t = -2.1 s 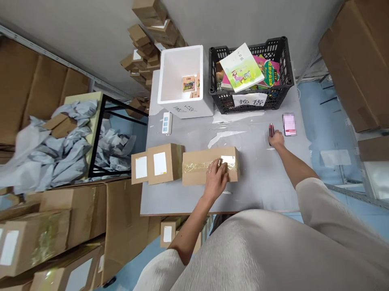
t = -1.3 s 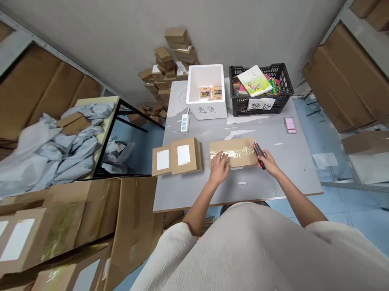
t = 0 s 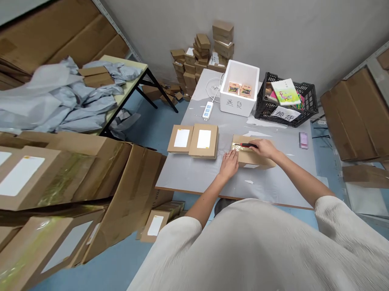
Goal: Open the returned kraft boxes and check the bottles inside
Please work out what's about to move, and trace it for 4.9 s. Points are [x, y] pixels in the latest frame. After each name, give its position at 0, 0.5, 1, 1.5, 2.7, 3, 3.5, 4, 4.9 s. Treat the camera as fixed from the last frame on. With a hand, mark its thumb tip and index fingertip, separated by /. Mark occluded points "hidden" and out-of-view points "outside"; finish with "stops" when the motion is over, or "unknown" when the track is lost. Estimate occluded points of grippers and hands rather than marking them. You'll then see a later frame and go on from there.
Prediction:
red and black utility knife: [247, 145] [244, 147] [243, 147] [243, 148] [260, 149] [269, 151] [273, 151] [282, 154] [286, 156]
left hand: [237, 161]/[240, 151] [236, 162]/[240, 153] [236, 162]/[239, 154] [236, 162]/[238, 155] [234, 161]/[237, 153] [234, 161]/[237, 152] [257, 164]/[259, 149] [257, 165]/[260, 150] [263, 167]/[266, 153]
right hand: [251, 147]/[247, 145] [247, 148]/[245, 148] [248, 149]/[246, 148] [248, 151]/[246, 149] [264, 150]/[262, 151] [273, 153]/[271, 152] [276, 153]/[274, 152] [286, 155]/[284, 155] [288, 157]/[285, 157]

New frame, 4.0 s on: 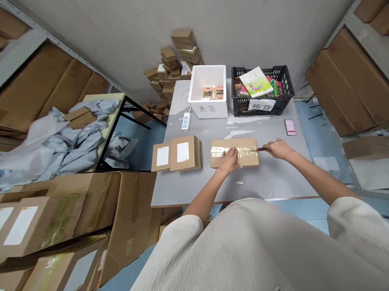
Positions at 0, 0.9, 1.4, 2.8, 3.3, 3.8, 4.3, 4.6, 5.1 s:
red and black utility knife: [263, 149] [267, 150] [262, 150] [270, 154] [264, 155] [263, 154] [264, 144] [245, 135] [247, 150]
left hand: [240, 165]/[240, 149] [247, 167]/[248, 151] [246, 168]/[247, 153] [247, 160]/[247, 149] [242, 152]/[244, 141] [243, 150]/[245, 141] [244, 152]/[244, 141] [235, 167]/[232, 155] [219, 156]/[227, 148]
right hand: [267, 149]/[266, 150] [268, 152]/[267, 152] [265, 151]/[264, 151] [267, 155]/[269, 156] [266, 159]/[261, 153] [264, 157]/[260, 151] [265, 149]/[264, 143] [245, 139]/[244, 136] [248, 154]/[248, 151]

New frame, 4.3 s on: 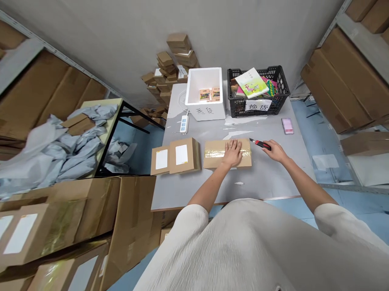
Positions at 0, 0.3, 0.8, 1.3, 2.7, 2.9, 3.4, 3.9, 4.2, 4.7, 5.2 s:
red and black utility knife: [261, 144] [242, 135] [245, 150] [234, 126] [259, 148] [258, 147] [257, 149] [258, 155] [262, 152] [258, 153] [256, 153]
left hand: [242, 152]/[242, 142] [234, 168]/[231, 156] [218, 157]/[225, 149] [249, 163]/[236, 147] [239, 163]/[242, 151] [239, 164]/[241, 150] [239, 165]/[241, 151] [239, 163]/[241, 150] [239, 164]/[242, 149] [236, 149]/[238, 138] [236, 149]/[239, 138]
right hand: [263, 148]/[262, 142] [242, 140]/[242, 136] [246, 154]/[246, 151] [234, 129]/[236, 129] [260, 148]/[261, 150] [260, 147]/[259, 149] [258, 149]/[256, 150] [258, 155]/[258, 157] [258, 151]/[260, 153] [259, 156]/[257, 151] [258, 157]/[255, 152]

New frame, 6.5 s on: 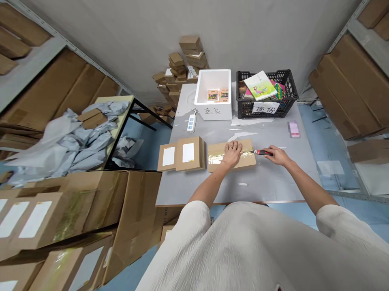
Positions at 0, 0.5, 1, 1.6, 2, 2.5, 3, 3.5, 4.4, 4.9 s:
red and black utility knife: [263, 152] [264, 151] [275, 140] [256, 150] [255, 157] [264, 147] [275, 144] [273, 145] hidden hidden
left hand: [241, 151]/[241, 144] [241, 151]/[241, 143] [241, 152]/[241, 143] [219, 160]/[216, 152] [219, 168]/[214, 157] [221, 168]/[215, 156] [219, 169]/[213, 157] [219, 169]/[213, 156] [221, 168]/[212, 154] [221, 169]/[216, 157]
right hand: [265, 155]/[262, 150] [267, 154]/[264, 149] [273, 146]/[271, 140] [255, 151]/[257, 152] [259, 155]/[260, 155] [267, 148]/[271, 147] [273, 152]/[278, 150] [272, 148]/[277, 146] [254, 154]/[253, 147] [254, 135]/[258, 135]

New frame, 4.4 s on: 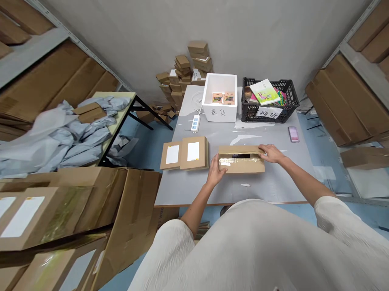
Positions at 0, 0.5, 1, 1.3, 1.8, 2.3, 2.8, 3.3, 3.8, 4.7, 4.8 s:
left hand: [227, 168]/[218, 154] [226, 169]/[222, 157] [222, 164]/[224, 159] [224, 178]/[224, 175] [226, 185]/[237, 170] [220, 183]/[210, 161] [222, 185]/[215, 164] unknown
right hand: [259, 154]/[257, 149] [258, 137]/[261, 137] [254, 147]/[255, 145] [253, 148]/[254, 145] [251, 152]/[254, 144] [249, 154]/[254, 142] [258, 152]/[258, 141] [276, 154]/[273, 154] [274, 156]/[272, 155] [238, 173]/[234, 164] [238, 172]/[234, 164]

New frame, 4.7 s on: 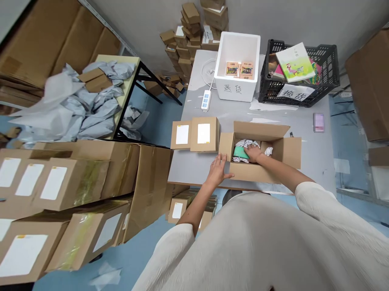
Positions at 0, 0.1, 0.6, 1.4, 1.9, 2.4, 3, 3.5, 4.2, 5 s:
green and white bottle carton: [243, 152] [243, 152] [250, 152] [347, 124] [313, 157] [303, 169] [309, 172] stops
crumpled white paper ball: [269, 151] [269, 151] [269, 151] [269, 151] [269, 151] [269, 151] [265, 152] [262, 154] [253, 157] [253, 157]
left hand: [234, 175]/[226, 154] [234, 174]/[226, 154] [234, 173]/[225, 153] [231, 171]/[224, 151] [232, 171]/[224, 150] [233, 171]/[224, 150] [234, 173]/[225, 152] [235, 174]/[225, 153] [231, 170]/[220, 150] [240, 170]/[233, 147]
right hand: [249, 160]/[245, 150] [249, 159]/[245, 150] [256, 159]/[253, 151] [319, 138]/[335, 123] [302, 161]/[311, 157] [303, 176]/[310, 167] [267, 155]/[263, 149] [262, 156]/[260, 149] [283, 144]/[280, 139] [289, 162]/[285, 149]

